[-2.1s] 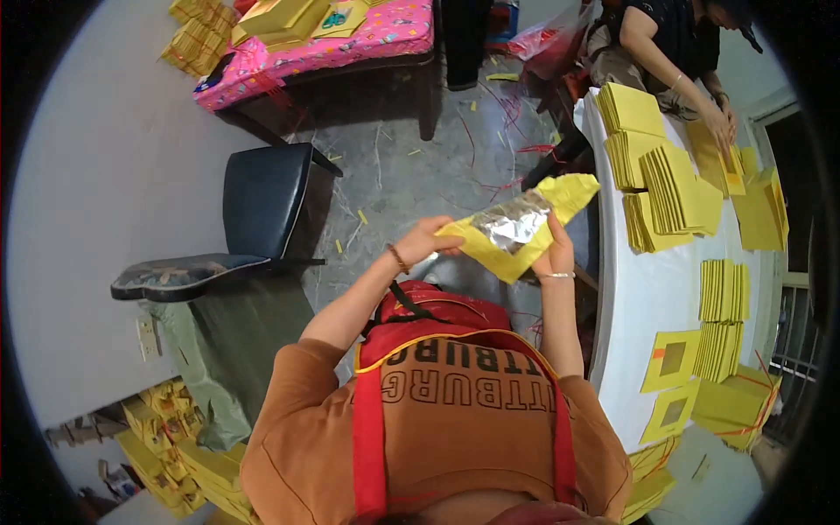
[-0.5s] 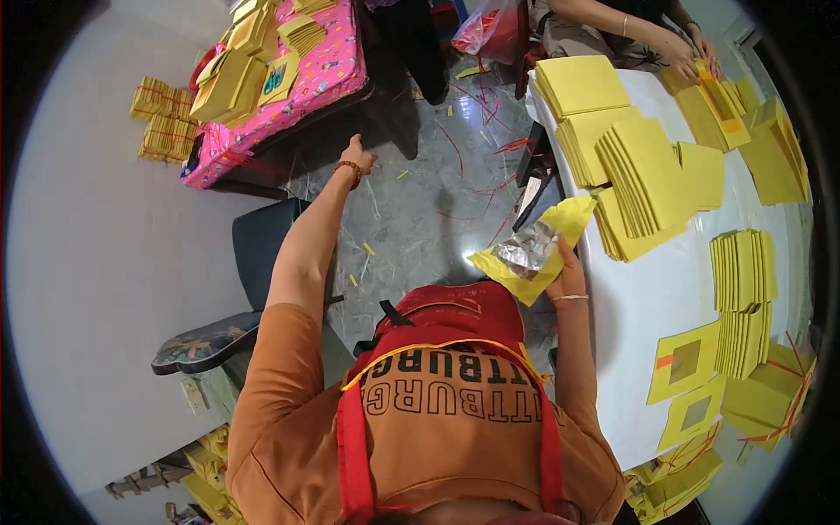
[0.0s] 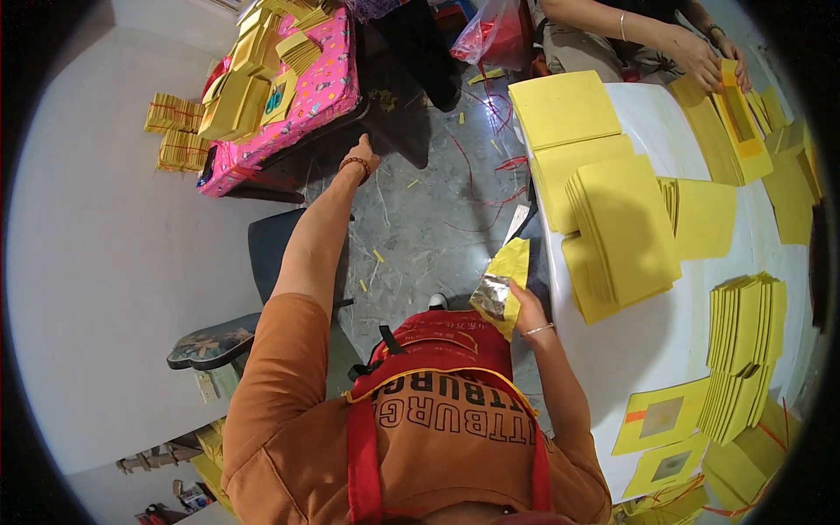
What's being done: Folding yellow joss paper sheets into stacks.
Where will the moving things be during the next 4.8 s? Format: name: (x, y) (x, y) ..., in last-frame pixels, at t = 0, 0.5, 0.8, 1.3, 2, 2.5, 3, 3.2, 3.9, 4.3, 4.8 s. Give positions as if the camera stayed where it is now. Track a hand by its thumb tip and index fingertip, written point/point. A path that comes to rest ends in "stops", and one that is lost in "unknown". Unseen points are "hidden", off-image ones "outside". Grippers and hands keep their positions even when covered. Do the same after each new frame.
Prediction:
torn triangular yellow joss paper with silver foil: (499, 291) (496, 290) (492, 279) (452, 255) (435, 242) (423, 208) (410, 191) (419, 203) (455, 220) (444, 232) (446, 187)
left hand: (375, 157)/(362, 132) (378, 153)/(367, 126) (379, 153)/(375, 125) (366, 133)/(359, 111) (352, 133)/(352, 113) (383, 205)/(411, 186) (368, 197)/(385, 186) (378, 206)/(390, 201) (371, 191)/(388, 195) (379, 208)/(408, 208) (409, 188)/(426, 176)
right hand: (511, 280)/(497, 277) (515, 274)/(500, 267) (513, 265)/(498, 258) (475, 239)/(459, 232) (458, 227)/(446, 216) (451, 193)/(443, 182) (451, 176)/(443, 162) (456, 189)/(445, 175) (486, 218)/(475, 205) (475, 226)/(467, 214) (488, 197)/(477, 177)

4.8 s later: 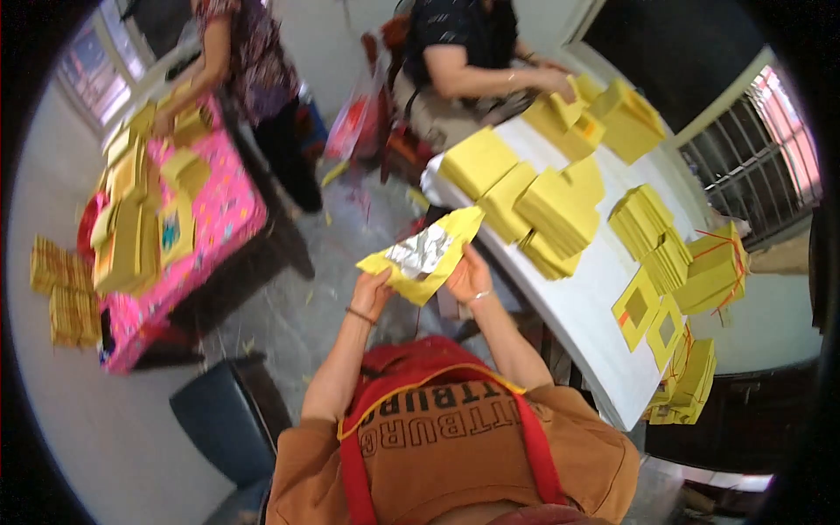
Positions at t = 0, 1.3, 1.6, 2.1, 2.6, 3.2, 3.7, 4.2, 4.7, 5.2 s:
torn triangular yellow joss paper with silver foil: (423, 252) (334, 282) (328, 174) (262, 204) (360, 239) (384, 288) (380, 290) (393, 291) (419, 256) (406, 245)
left hand: (388, 268)/(392, 254) (323, 276)/(330, 259) (290, 165)/(288, 148) (255, 197)/(252, 175) (345, 235)/(344, 211) (357, 299)/(355, 288) (359, 304)/(355, 298) (373, 304)/(370, 301) (361, 285)/(363, 288) (369, 275)/(370, 275)
right hand: (467, 242)/(446, 233) (437, 285)/(424, 285) (423, 206)/(409, 199) (430, 258)/(418, 258) (420, 254)/(392, 256) (417, 259)/(392, 259) (415, 265)/(392, 262) (428, 266)/(406, 263) (434, 235)/(414, 236) (417, 229)/(401, 229)

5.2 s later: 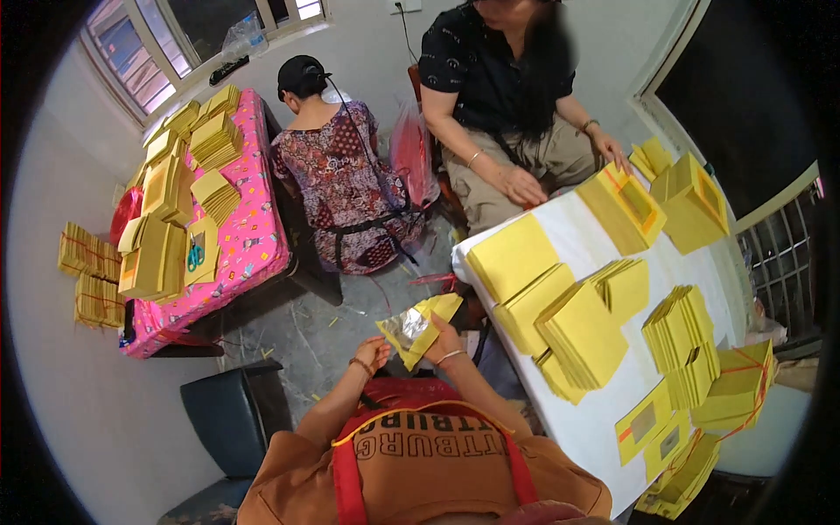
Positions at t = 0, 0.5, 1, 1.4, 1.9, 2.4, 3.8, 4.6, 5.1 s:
torn triangular yellow joss paper with silver foil: (417, 327) (386, 310) (390, 324) (402, 320) (407, 319) (396, 308) (526, 440) (593, 479) (587, 463)
torn oblong yellow joss paper with silver foil: hidden hidden hidden hidden hidden (218, 147) (443, 370) (585, 429) (607, 423)
left hand: (381, 339)/(383, 337) (350, 315)/(352, 316) (350, 274)/(354, 272) (338, 285)/(342, 282) (346, 282)/(349, 280) (264, 239)/(275, 241) (448, 391)/(460, 375) (587, 431)/(587, 426) (580, 435)/(600, 422)
right hand: (432, 312)/(417, 309) (411, 298)/(395, 288) (420, 320)/(408, 305) (428, 314)/(417, 299) (437, 315)/(428, 300) (421, 301)/(410, 286) (554, 454)/(554, 424) (613, 485)/(617, 475) (611, 463)/(612, 450)

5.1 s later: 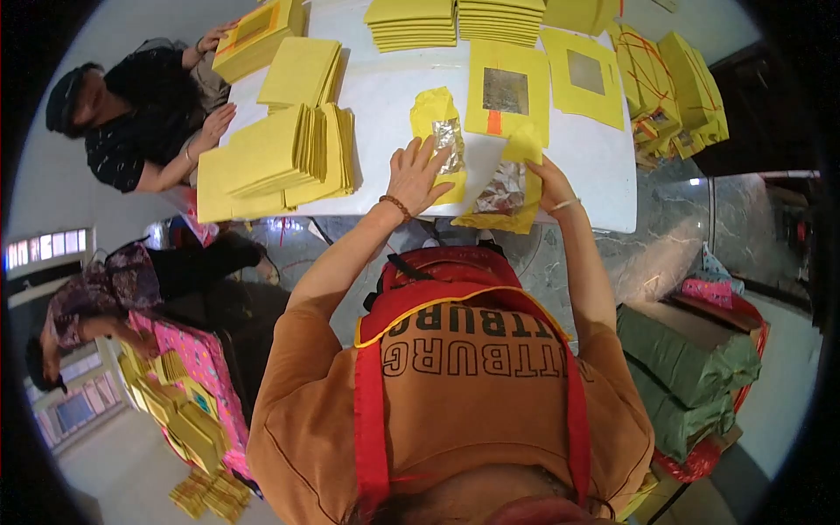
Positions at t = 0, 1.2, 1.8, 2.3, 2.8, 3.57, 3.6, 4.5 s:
torn triangular yellow joss paper with silver foil: (507, 188) (466, 150) (465, 142) (464, 143) (463, 144) (472, 157) stops
torn oblong yellow joss paper with silver foil: (440, 144) (428, 153) (427, 154) (423, 156) stops
left hand: (446, 181)/(445, 149) (456, 201)/(444, 173) (442, 198)/(437, 176) (428, 197)/(426, 175) (438, 194)/(445, 172) (460, 192)/(451, 171) stops
right hand: (529, 160)/(520, 148) (459, 121)/(458, 101) (468, 185)/(455, 160) unknown

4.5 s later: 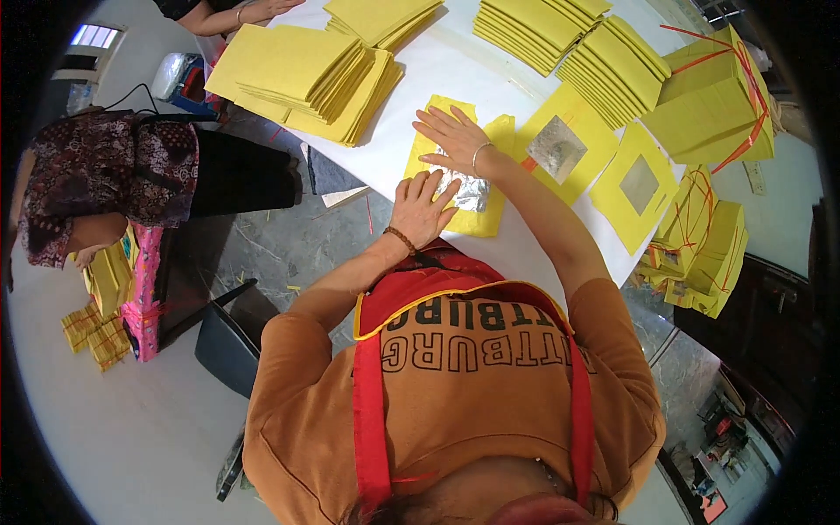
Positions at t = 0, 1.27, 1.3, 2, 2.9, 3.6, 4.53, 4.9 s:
right hand: (426, 155)/(419, 121) (496, 128)/(497, 119) (495, 130)/(495, 121) (513, 130)/(501, 116) (440, 227)/(445, 190) (490, 199)/(488, 179) (488, 201)/(488, 186) (500, 207)/(503, 190)

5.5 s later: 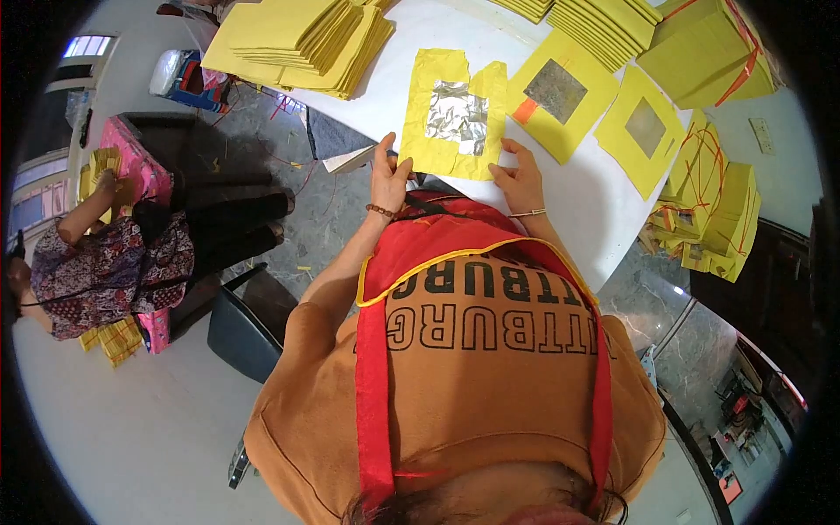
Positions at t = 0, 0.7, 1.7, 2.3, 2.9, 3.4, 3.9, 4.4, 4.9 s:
torn triangular yellow joss paper with silver foil: (479, 125) (466, 115) hidden (461, 97) stops
torn oblong yellow joss paper with silver foil: (434, 110) (421, 96) (417, 88) (424, 81) (417, 76) stops
left hand: (409, 162)/(393, 137) (393, 145)/(387, 124) (382, 137)/(381, 116) (419, 108)/(417, 85) (449, 125)/(446, 94) (496, 95)/(499, 74) (518, 90)/(514, 61) (515, 99)/(523, 72) (517, 99)/(525, 78)
right hand: (495, 166)/(502, 143) (479, 157)/(484, 137) unknown

